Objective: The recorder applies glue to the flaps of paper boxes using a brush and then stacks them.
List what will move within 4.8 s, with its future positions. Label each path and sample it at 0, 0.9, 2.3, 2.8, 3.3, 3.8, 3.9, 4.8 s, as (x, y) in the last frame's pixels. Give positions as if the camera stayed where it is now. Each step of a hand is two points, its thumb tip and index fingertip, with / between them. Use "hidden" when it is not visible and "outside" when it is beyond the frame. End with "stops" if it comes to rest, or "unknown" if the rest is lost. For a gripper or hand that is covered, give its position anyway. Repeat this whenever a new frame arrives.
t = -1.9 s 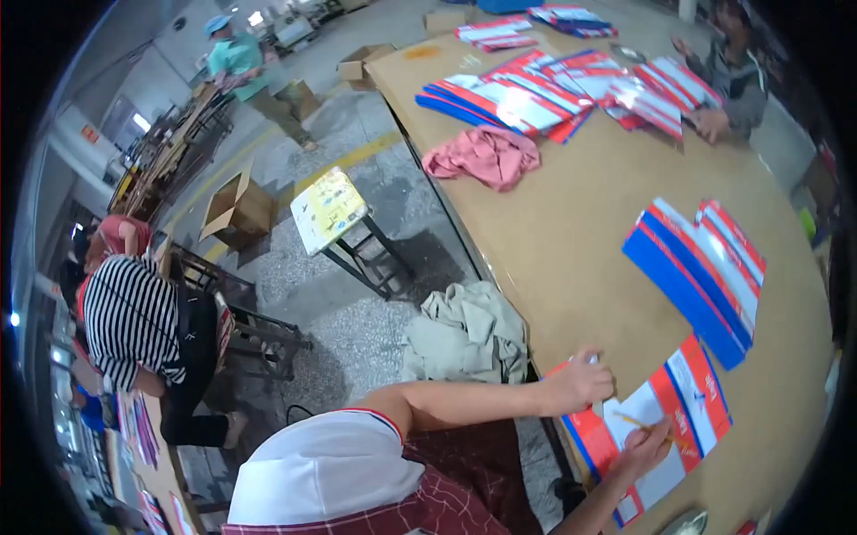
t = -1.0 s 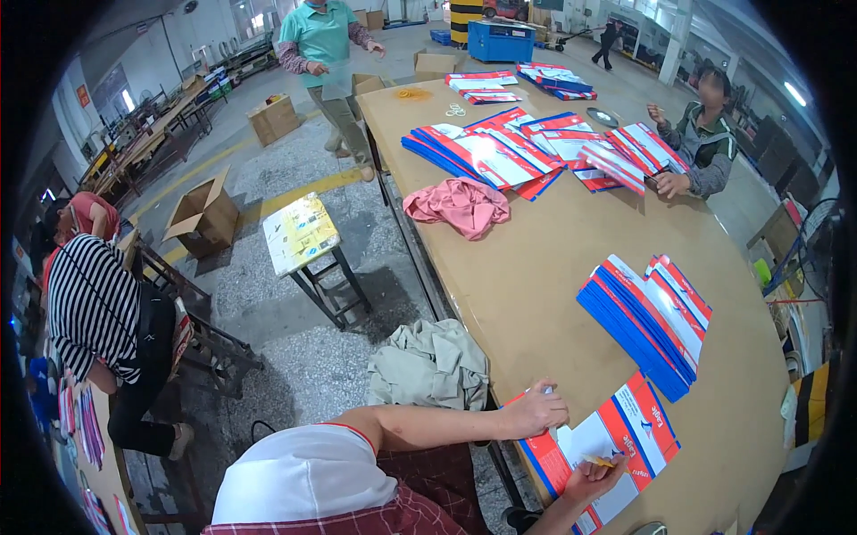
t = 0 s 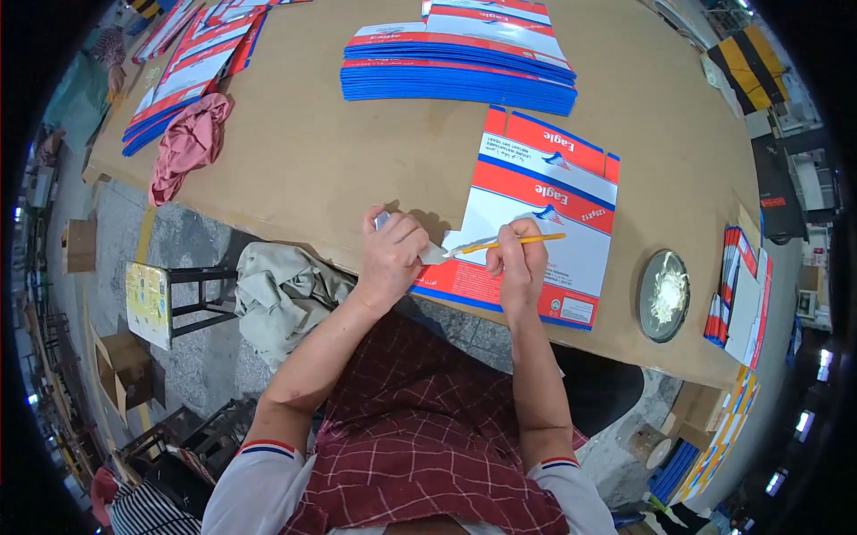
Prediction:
yellow glue brush: (506, 242) (502, 228) (501, 229) (497, 223) stops
right hand: (505, 228)/(503, 241) (490, 217)/(491, 233) (495, 210)/(496, 228) (502, 205)/(499, 222) (512, 202)/(500, 221) (506, 202)/(493, 220) stops

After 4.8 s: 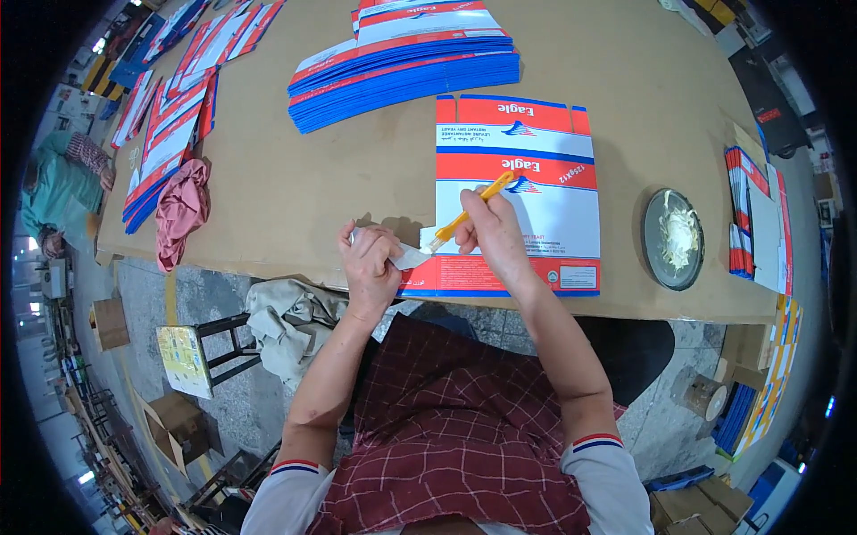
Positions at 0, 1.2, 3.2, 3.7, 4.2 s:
yellow glue brush: (470, 211) (538, 212) (506, 238) (496, 246) (483, 247)
flat red, white and blue Eagle box: (423, 20) (423, 20) (511, 201) stops
left hand: (382, 254)/(392, 253) (367, 80)/(334, 43) (393, 260)/(399, 256) stops
right hand: (470, 190)/(466, 208) (556, 191)/(551, 208) (515, 219)/(510, 232) (494, 232)/(495, 245) (474, 236)/(479, 247)

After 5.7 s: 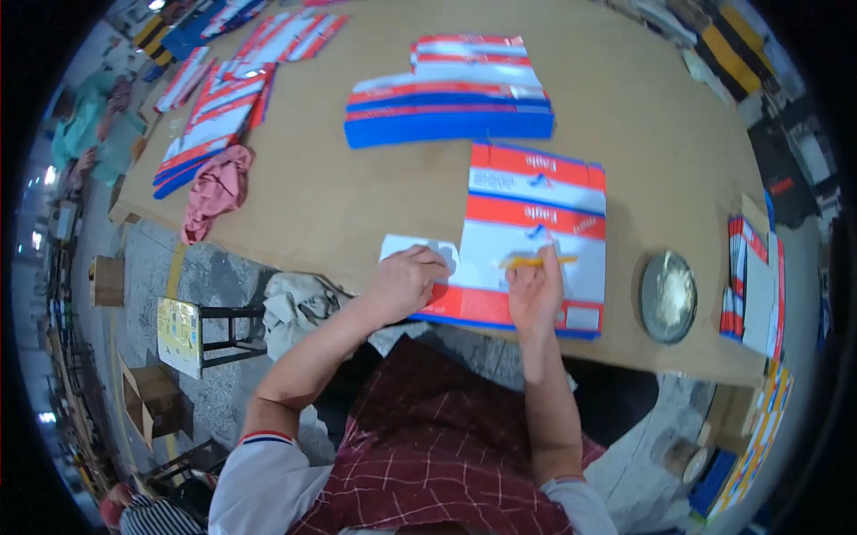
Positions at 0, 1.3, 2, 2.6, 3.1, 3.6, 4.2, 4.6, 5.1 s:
yellow glue brush: (536, 262) (524, 272) (511, 278) (509, 277) (472, 267) (514, 355) (508, 299) (495, 296) (495, 298)
flat red, white and blue Eagle box: (471, 72) (527, 253) (525, 249) (524, 248) (528, 246) (521, 251) (526, 251) stops
left hand: (430, 285)/(442, 272) (421, 269)/(427, 245) (405, 283)/(414, 281) (408, 285)/(414, 284) (415, 280)/(419, 281) (415, 282)/(418, 281) stops
right hand: (553, 247)/(541, 250) (540, 258)/(532, 264) (518, 267)/(510, 275) (489, 279)/(495, 278) (446, 284)/(456, 279) (482, 369)/(502, 366) (511, 291)/(496, 297) (499, 274)/(485, 293) (495, 278)/(481, 294)

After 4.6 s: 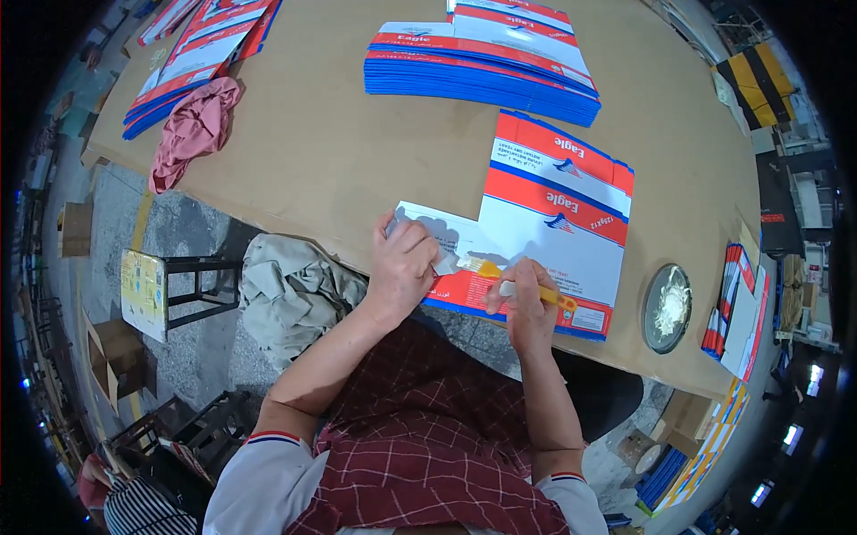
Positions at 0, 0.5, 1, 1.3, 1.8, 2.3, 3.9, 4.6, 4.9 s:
yellow glue brush: (517, 284) (517, 287) (574, 331) (638, 412) (617, 413) (622, 388) (522, 309) (524, 291) (530, 284)
flat red, white and blue Eagle box: (549, 233) (552, 236) (533, 205) (549, 243) (554, 249) (554, 249) (545, 244) stops
left hand: (418, 257)/(428, 258) (423, 260)/(429, 260) (395, 203)/(395, 200) (420, 227)/(441, 201) (562, 426)/(573, 407) (455, 318)/(465, 317) (422, 294)/(429, 278) (419, 291)/(426, 281) (419, 287)/(426, 278)
right hand: (526, 261)/(506, 278) (521, 264)/(501, 279) (567, 318)/(555, 314) (644, 416)/(646, 400) (608, 418)/(619, 396) (628, 411)/(620, 377) (499, 316)/(495, 315) (530, 293)/(501, 298) (538, 284)/(510, 275)

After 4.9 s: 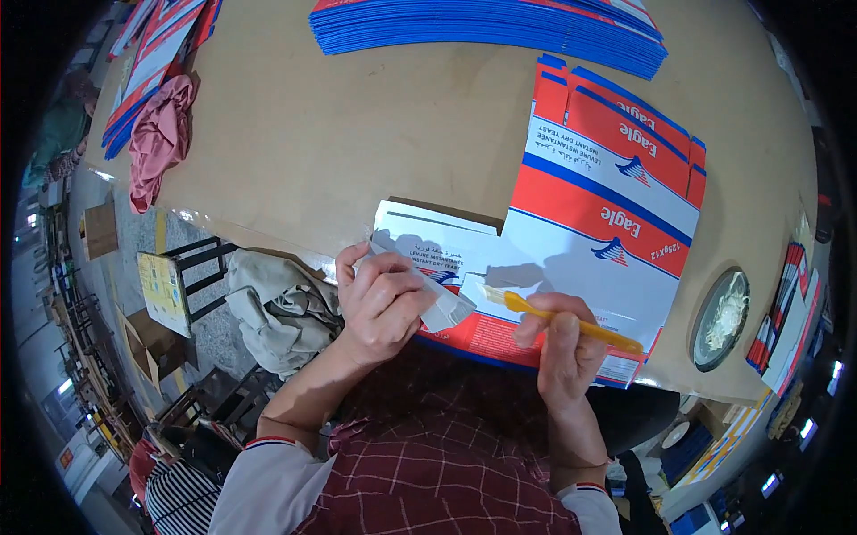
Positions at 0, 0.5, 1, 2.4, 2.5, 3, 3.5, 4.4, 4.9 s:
yellow glue brush: (560, 318) (547, 316) (594, 290) (663, 408) (620, 473) (605, 276) (603, 295) (536, 324) (538, 324)
flat red, white and blue Eagle box: (589, 249) (590, 255) (612, 243) (620, 278) (620, 278) hidden hidden hidden hidden
flat red, white and blue Eagle box: (549, 5) (549, 5) (549, 5) outside (644, 260) (597, 238) (600, 239) (604, 259) (606, 257)
left hand: (421, 300)/(427, 295) (422, 300)/(428, 297) (441, 287)/(445, 277) (329, 72)/(356, 19) (372, 304)/(397, 291) (449, 242)/(460, 212) (424, 253)/(433, 253) (423, 263)/(426, 272) (422, 261)/(424, 271)
right hand: (570, 323)/(535, 299) (551, 306)/(516, 306) (608, 276)/(581, 288) (694, 410)/(669, 402) (663, 462)/(625, 466) (633, 272)/(600, 265) (617, 289)/(592, 287) (519, 311)/(513, 313) (521, 308)/(517, 310)

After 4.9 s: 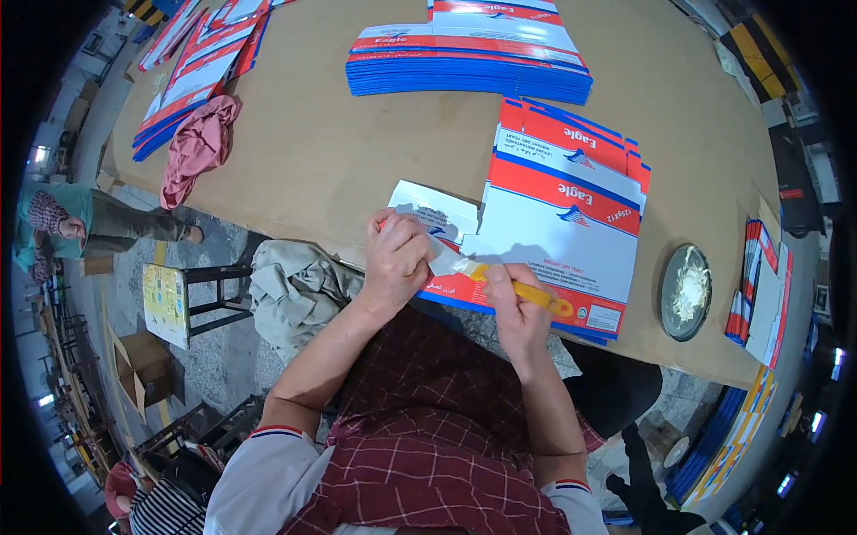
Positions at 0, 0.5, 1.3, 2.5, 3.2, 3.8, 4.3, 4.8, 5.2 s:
yellow glue brush: (513, 286) (530, 267) (567, 253) (600, 241) (582, 261) (578, 261) (618, 348) (567, 256) (566, 260)
flat red, white and blue Eagle box: (558, 229) (565, 233) (552, 246) (511, 270) (547, 287) (547, 287) (547, 287) hidden hidden
flat red, white and blue Eagle box: (495, 27) (495, 27) (495, 27) (495, 27) (495, 27) (487, 33) (581, 162) (560, 221) (558, 215)
left hand: (418, 251)/(421, 253) (415, 255)/(419, 254) (453, 261)/(459, 236) (485, 272)/(480, 218) (439, 94)/(423, 38) (413, 67)/(410, 50) (385, 215)/(413, 187) (439, 245)/(450, 209) (428, 254)/(452, 219)
right hand: (498, 272)/(495, 279) (518, 251)/(500, 269) (587, 243)/(562, 244) (628, 221)/(612, 243) (604, 256)/(589, 260) (599, 251)/(586, 257) (649, 333)/(625, 341) (584, 246)/(567, 247) (586, 255)/(567, 254)

